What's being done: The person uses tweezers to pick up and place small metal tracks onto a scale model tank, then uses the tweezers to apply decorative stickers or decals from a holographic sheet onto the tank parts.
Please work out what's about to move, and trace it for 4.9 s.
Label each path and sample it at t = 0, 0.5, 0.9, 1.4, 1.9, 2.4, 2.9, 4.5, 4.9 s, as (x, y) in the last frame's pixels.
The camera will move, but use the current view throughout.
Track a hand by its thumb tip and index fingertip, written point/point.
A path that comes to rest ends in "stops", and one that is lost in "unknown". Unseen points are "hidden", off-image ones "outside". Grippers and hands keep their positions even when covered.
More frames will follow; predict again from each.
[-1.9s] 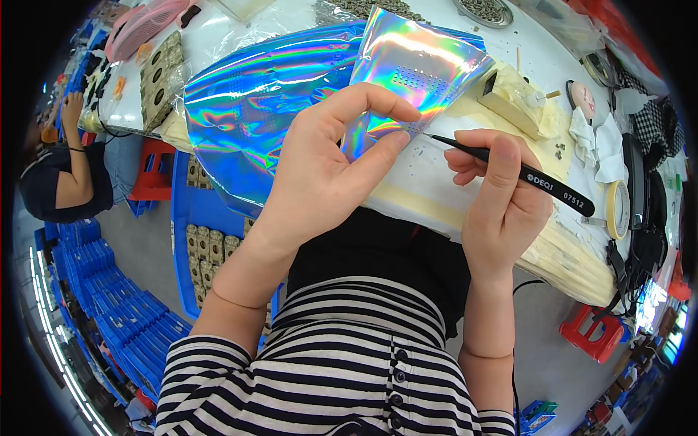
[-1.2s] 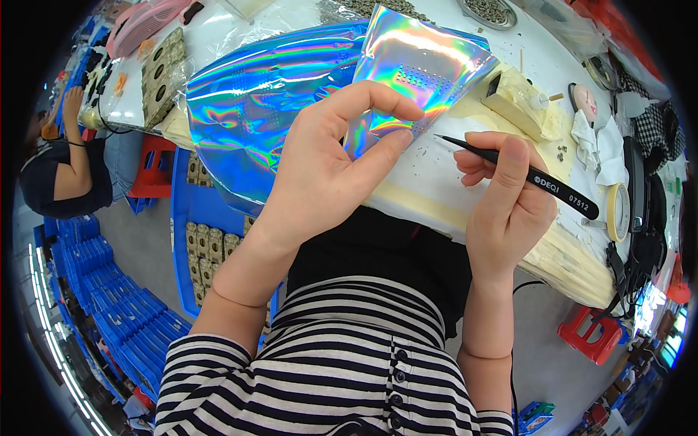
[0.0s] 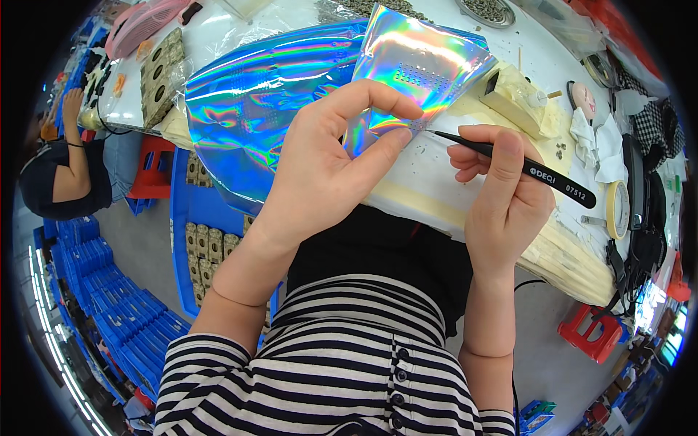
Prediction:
black tweezers: (516, 162) (516, 162) (516, 162) (516, 163) (517, 162) (518, 165) (516, 163) (524, 186) (524, 167)

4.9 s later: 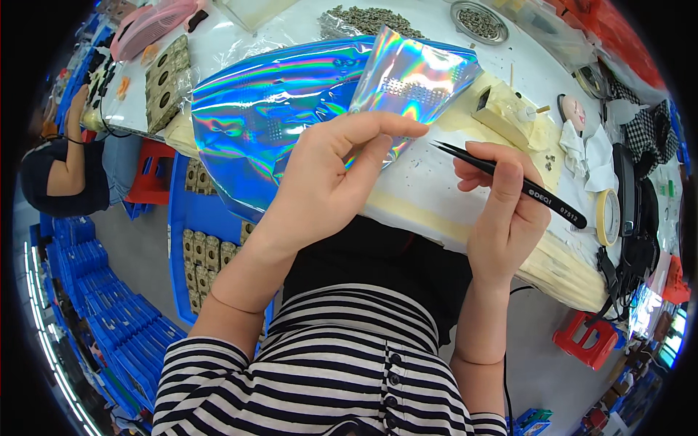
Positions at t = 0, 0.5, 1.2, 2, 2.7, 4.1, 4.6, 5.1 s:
black tweezers: (513, 179) (504, 177) (501, 177) (501, 180) (493, 189) stops
small holographic decal sheet: (405, 92) (396, 88) (392, 87) (390, 87) (394, 91) stops
left hand: (388, 147)/(415, 133) (386, 138)/(410, 110) (388, 136)/(409, 106) (389, 137)/(409, 108) (394, 143)/(414, 113) stops
right hand: (516, 157)/(473, 144) (498, 156)/(460, 139) (489, 158)/(457, 138) (482, 163)/(459, 144) (453, 169)/(451, 154) (460, 167)/(453, 154) stops

